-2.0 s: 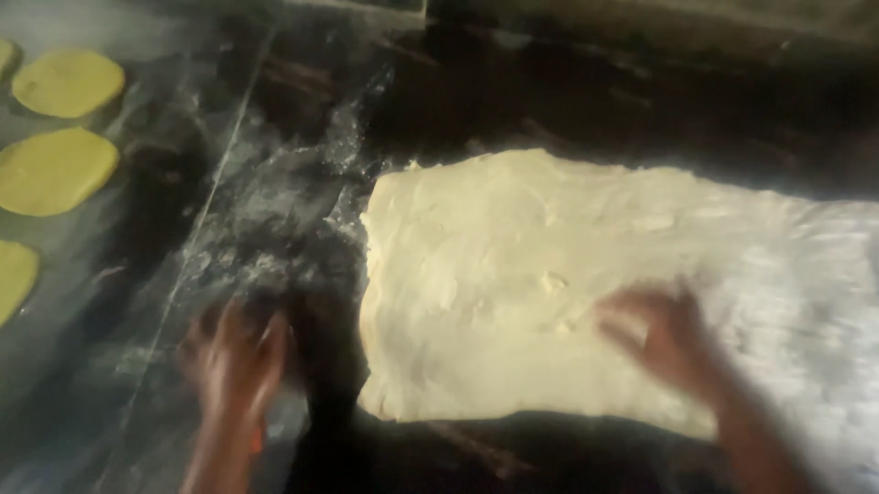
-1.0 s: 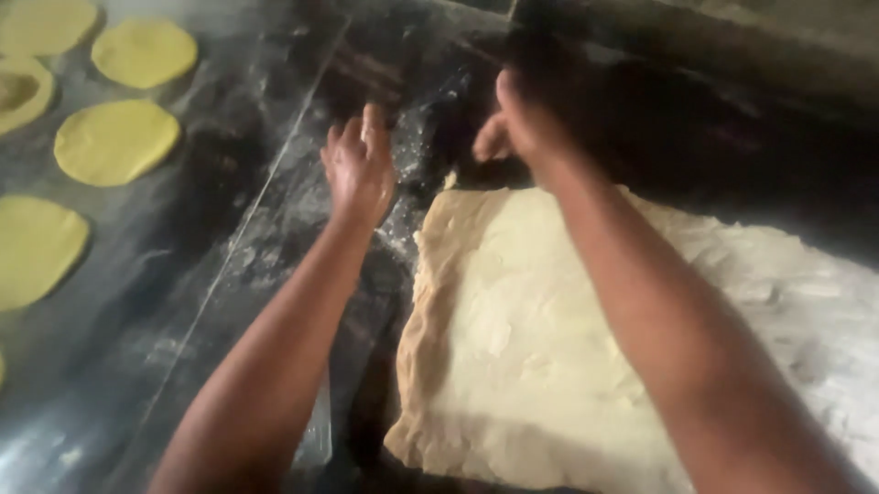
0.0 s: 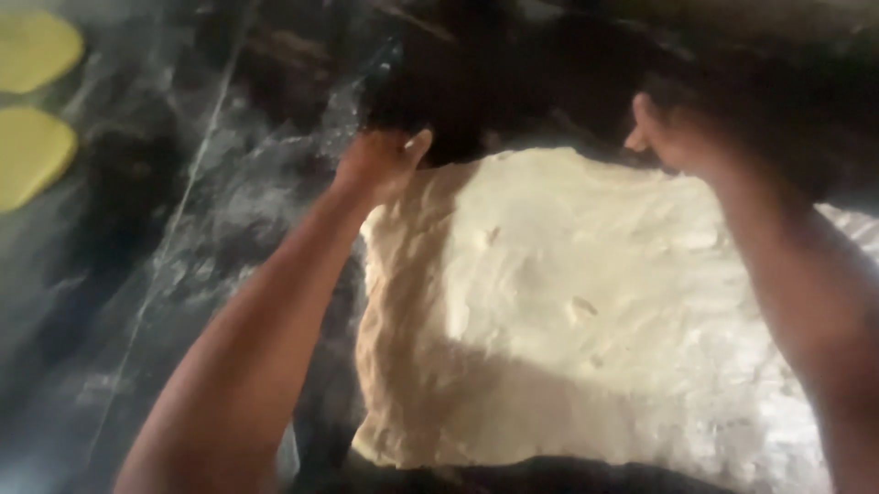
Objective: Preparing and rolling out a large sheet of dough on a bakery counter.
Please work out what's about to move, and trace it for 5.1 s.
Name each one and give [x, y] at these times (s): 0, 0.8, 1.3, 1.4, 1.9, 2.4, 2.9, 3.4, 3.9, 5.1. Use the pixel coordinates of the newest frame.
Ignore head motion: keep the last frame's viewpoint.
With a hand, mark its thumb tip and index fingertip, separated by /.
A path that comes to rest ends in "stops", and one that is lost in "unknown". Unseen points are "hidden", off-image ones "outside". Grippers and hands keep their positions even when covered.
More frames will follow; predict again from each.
large sheet of pale dough: [646, 316] [644, 374] [720, 390] [744, 415] outside outside outside outside outside outside
left hand: [425, 134]/[403, 152] [455, 392]/[439, 357] [473, 491]/[447, 434] [446, 458]/[455, 447] outside/[504, 492] outside/[503, 488] outside outside/[590, 425] [608, 464]/[658, 394] [857, 463]/[805, 409]
right hand: [633, 108]/[629, 148] [733, 476]/[701, 428] [689, 487]/[684, 441] [698, 464]/[689, 427] outside/[629, 477] outside/[602, 473] [614, 446]/[607, 395] [670, 439]/[678, 385] outside outside

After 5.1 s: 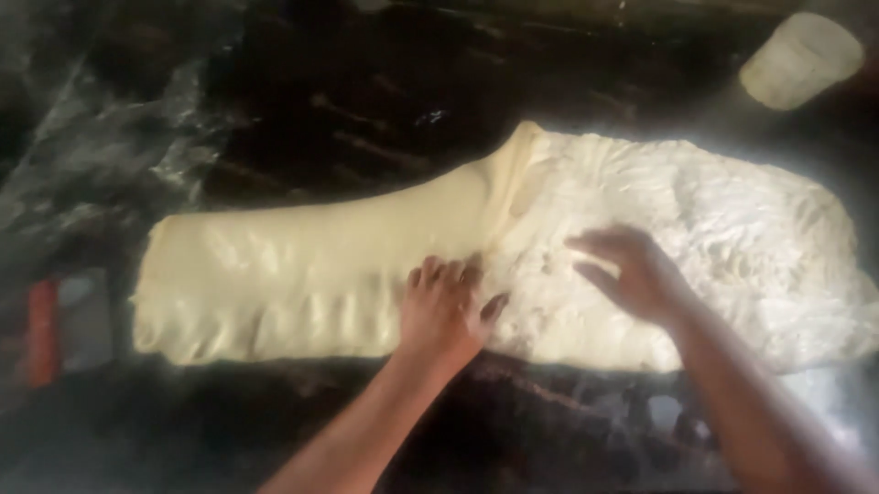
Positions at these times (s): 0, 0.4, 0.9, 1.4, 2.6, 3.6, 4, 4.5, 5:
large sheet of pale dough: [515, 254] [522, 269] [543, 269] [518, 284] [546, 305] [516, 293] [519, 298] [484, 302] [578, 278]
left hand: [503, 304]/[478, 271] [492, 238]/[484, 207] [521, 333]/[529, 317] [486, 407]/[506, 373] [453, 373]/[457, 349] [485, 425]/[495, 362] [485, 395]/[490, 359] [532, 404]/[528, 361] [642, 397]/[611, 352]
right hand: [577, 269]/[567, 241] [531, 160]/[533, 131] [672, 328]/[664, 328] [620, 411]/[607, 366] [514, 390]/[500, 347] [536, 414]/[554, 352] [501, 423]/[527, 362] [561, 430]/[566, 389] [756, 289]/[743, 273]

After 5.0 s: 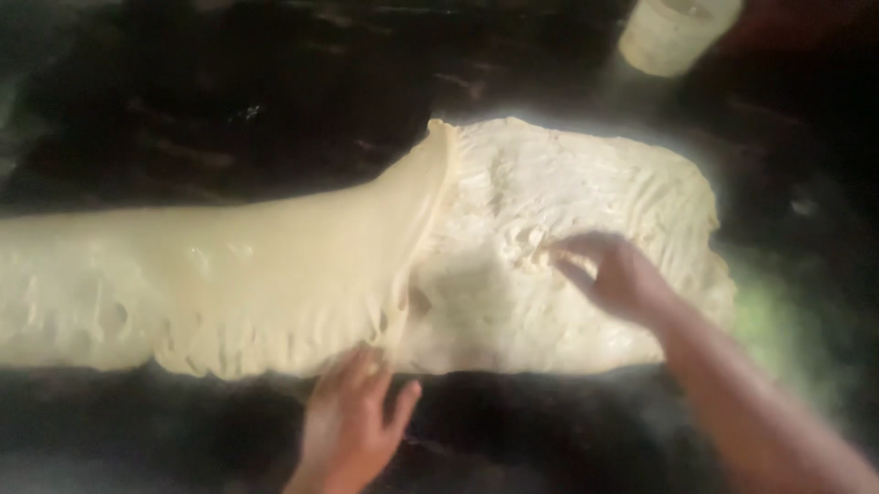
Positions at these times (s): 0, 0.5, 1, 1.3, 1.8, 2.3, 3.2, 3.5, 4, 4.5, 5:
large sheet of pale dough: [343, 274] [373, 304] [502, 292] [454, 291] [385, 280] [351, 285] [317, 279] [298, 295] [390, 293] [408, 286] [422, 283]
left hand: [419, 390]/[386, 347] [460, 216]/[448, 200] [499, 247]/[489, 253] [556, 412]/[559, 380] [463, 416]/[459, 369] [440, 402]/[434, 347] [434, 404]/[433, 344] [438, 380]/[430, 330] [547, 395]/[526, 356] [606, 200]/[608, 166] [614, 189]/[578, 155]
right hand: [553, 262]/[546, 246] [494, 153]/[500, 149] [624, 216]/[612, 220] [736, 336]/[699, 337] [642, 368]/[627, 345] [537, 398]/[530, 336] [526, 345]/[534, 292] [498, 365]/[507, 316] [630, 341]/[614, 310] [630, 176]/[641, 165] [624, 169]/[625, 154]

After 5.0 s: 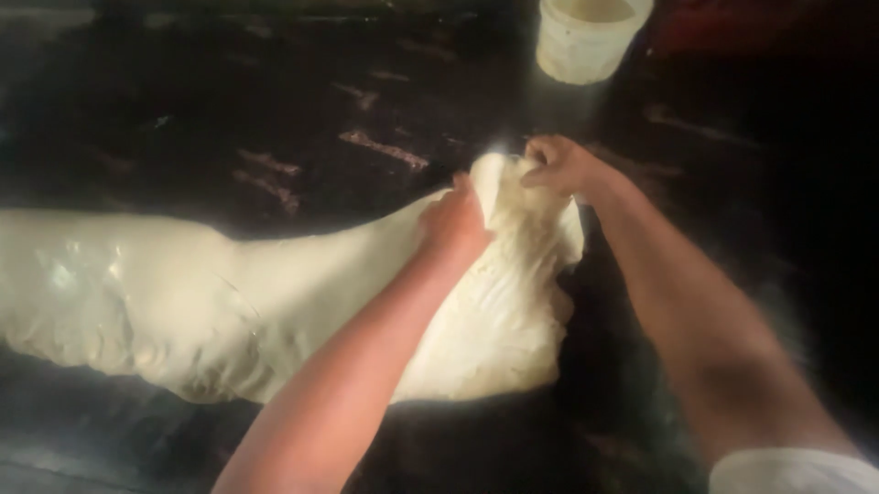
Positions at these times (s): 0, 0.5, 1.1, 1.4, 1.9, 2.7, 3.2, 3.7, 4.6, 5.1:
large sheet of pale dough: [268, 309] [276, 306] [267, 324] [286, 334] [279, 320] [242, 335] [171, 342] [220, 370] [326, 389] [335, 348]
left hand: [490, 214]/[455, 175] [392, 482]/[405, 452] [419, 467]/[417, 365] outside/[416, 434] [443, 475]/[429, 385] [436, 467]/[414, 396] [268, 479]/[260, 431] [417, 448]/[417, 381] [613, 420]/[603, 336] [605, 420]/[626, 377]
right hand: [526, 186]/[534, 168] [553, 440]/[563, 440] [480, 427]/[461, 362] outside/[457, 431] [458, 464]/[457, 388] [363, 320]/[369, 253] [367, 382]/[371, 326] [458, 459]/[467, 421] [673, 366]/[637, 353] [608, 319]/[647, 261]

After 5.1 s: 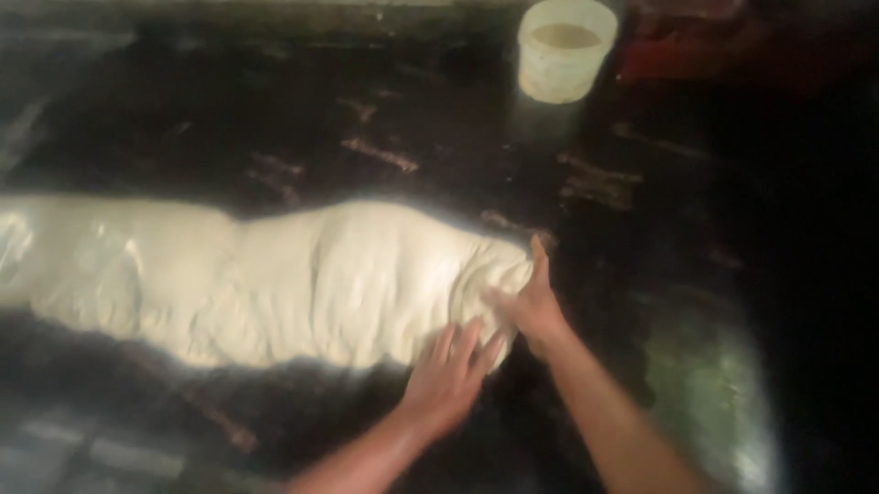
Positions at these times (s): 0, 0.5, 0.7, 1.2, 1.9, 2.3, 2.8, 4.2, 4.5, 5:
large sheet of pale dough: [254, 288] [279, 284] [215, 310] [220, 296] [152, 284] [193, 270] [187, 278] [13, 272] outside outside
left hand: [483, 369]/[498, 331] [541, 400]/[561, 351] [478, 354]/[465, 299] [375, 279]/[365, 271] [254, 243]/[239, 206] [117, 243]/[122, 220] [73, 260]/[60, 228] outside outside outside
right hand: [492, 285]/[535, 243] [565, 308]/[586, 256] [565, 279]/[576, 236] [456, 283]/[455, 246] [272, 240]/[262, 188] [263, 252]/[247, 220] [136, 235]/[127, 194] outside outside outside

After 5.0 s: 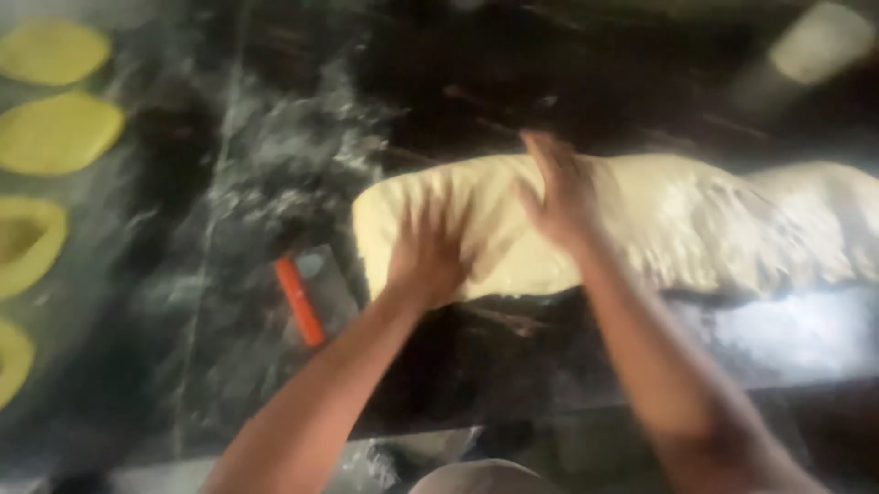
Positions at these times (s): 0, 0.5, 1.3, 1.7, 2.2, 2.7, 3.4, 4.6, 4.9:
large sheet of pale dough: [639, 226] [697, 211] [741, 229] [722, 240] [780, 269] [811, 268] outside outside outside
left hand: [480, 248]/[464, 197] [545, 317]/[549, 257] [768, 210]/[760, 180] [808, 205]/[778, 195] outside outside outside outside outside
right hand: [497, 192]/[502, 155] [601, 223]/[615, 190] [799, 203]/[817, 173] [808, 195]/[806, 176] outside outside outside outside outside

